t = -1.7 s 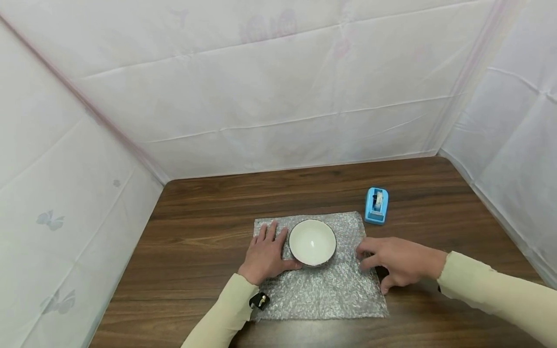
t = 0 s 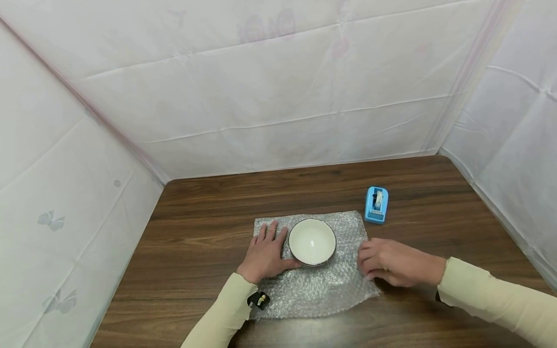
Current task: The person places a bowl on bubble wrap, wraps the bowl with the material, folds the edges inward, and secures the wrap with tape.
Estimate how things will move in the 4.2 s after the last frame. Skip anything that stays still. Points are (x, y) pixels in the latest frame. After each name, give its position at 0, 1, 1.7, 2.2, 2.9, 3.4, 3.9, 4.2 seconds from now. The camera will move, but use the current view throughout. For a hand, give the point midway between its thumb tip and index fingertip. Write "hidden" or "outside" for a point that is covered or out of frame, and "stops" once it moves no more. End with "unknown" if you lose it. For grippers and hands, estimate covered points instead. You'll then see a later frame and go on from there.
clear bubble wrap sheet: (315, 273) (310, 272) (308, 269) (303, 260) (303, 260) (309, 262) (304, 262) hidden
left hand: (286, 247) (276, 247) (312, 268) (336, 269) (330, 260) (312, 243) (299, 237) unknown
right hand: (360, 281) (355, 268) (349, 261) (344, 259) (340, 253) (343, 241) (343, 235) unknown

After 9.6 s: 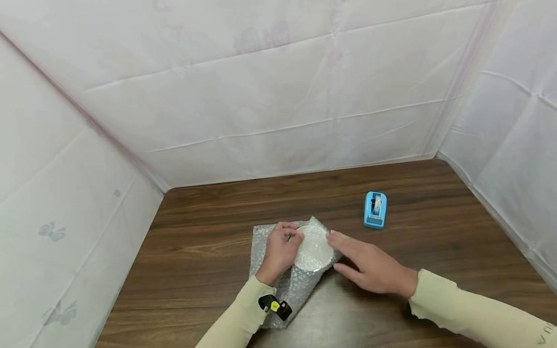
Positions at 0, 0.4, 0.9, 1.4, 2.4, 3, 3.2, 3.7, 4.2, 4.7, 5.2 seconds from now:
clear bubble wrap sheet: (298, 269) (298, 268) (290, 269) (290, 269) (289, 268) (294, 269) (299, 269) (306, 269) (309, 270) stops
left hand: (297, 238) (297, 238) (272, 222) (255, 228) (261, 218) (288, 220) (297, 225) (312, 240) (316, 246) (315, 250) (309, 246)

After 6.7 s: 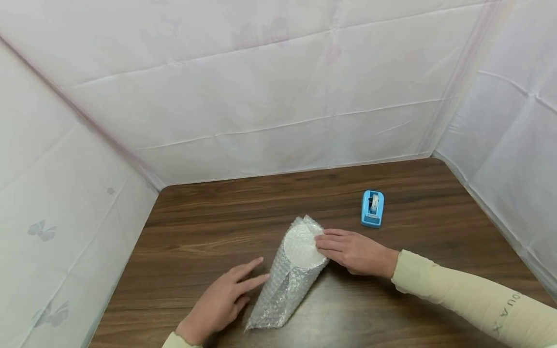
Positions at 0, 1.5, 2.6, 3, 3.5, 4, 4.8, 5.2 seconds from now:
clear bubble wrap sheet: (292, 267) (303, 249) (302, 245) stops
left hand: (254, 287) (291, 236) (297, 222) stops
right hand: (319, 252) (315, 252) (314, 253) (306, 256) (302, 264) (300, 269) (301, 267) (307, 255)

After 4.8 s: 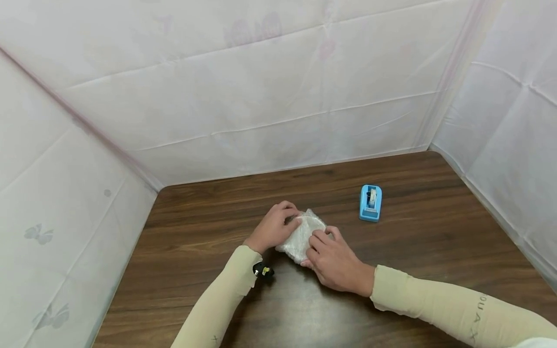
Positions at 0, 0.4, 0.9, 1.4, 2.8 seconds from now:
right hand: (301, 263) (306, 251) (368, 201) (369, 210) unknown

